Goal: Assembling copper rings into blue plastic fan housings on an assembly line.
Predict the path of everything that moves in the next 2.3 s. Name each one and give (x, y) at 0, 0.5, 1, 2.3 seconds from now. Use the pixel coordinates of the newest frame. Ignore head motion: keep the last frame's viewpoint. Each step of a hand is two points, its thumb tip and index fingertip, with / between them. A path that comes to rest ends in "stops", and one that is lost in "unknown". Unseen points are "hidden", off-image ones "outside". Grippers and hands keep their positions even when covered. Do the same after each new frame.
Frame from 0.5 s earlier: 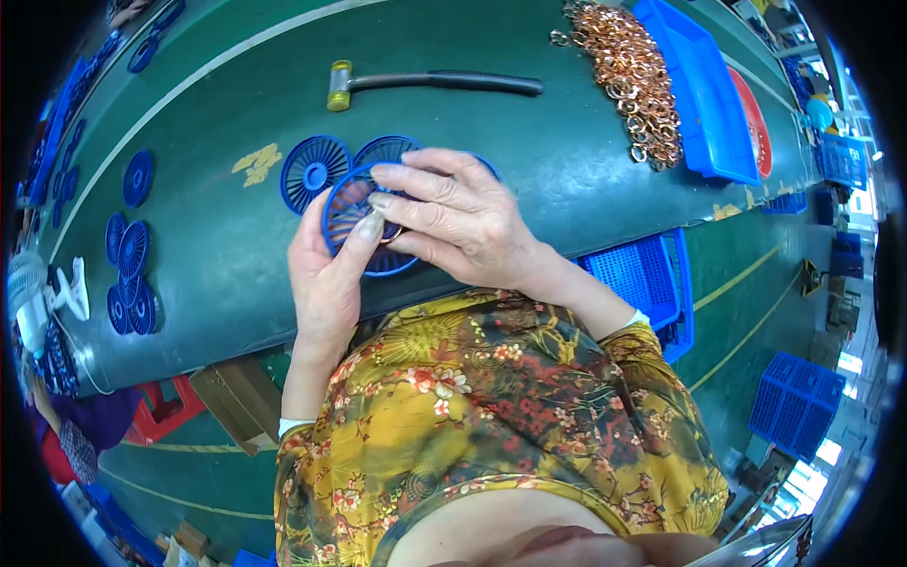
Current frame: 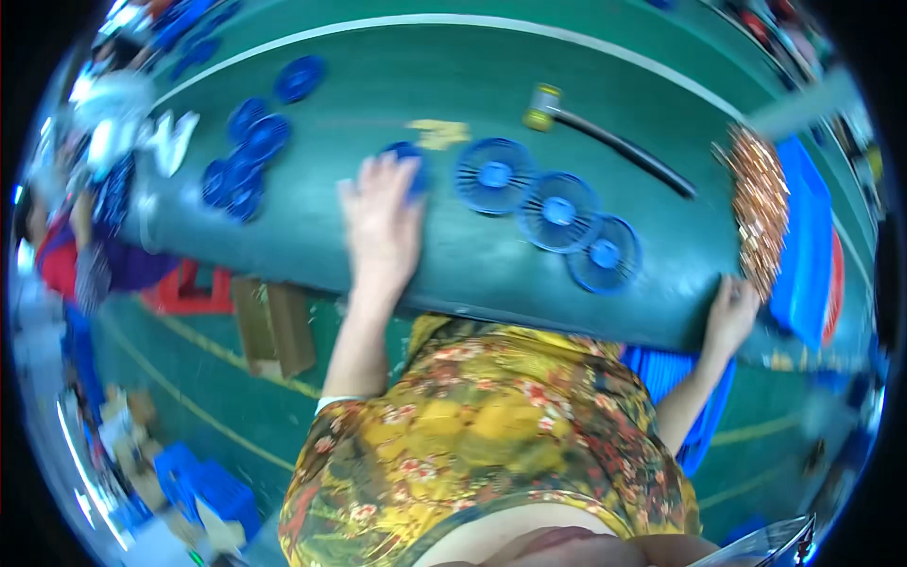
round blue plastic fan housing: (265, 137) (267, 136) (348, 142) (543, 233)
copper ring: hidden hidden (681, 240) (542, 241)
left hand: (412, 197)/(401, 162) (277, 130)/(233, 134) (340, 149)/(324, 146) (531, 234)/(517, 184)
right hand: (728, 274)/(732, 283) (730, 262)/(734, 269) (674, 256)/(686, 249) (641, 253)/(645, 219)

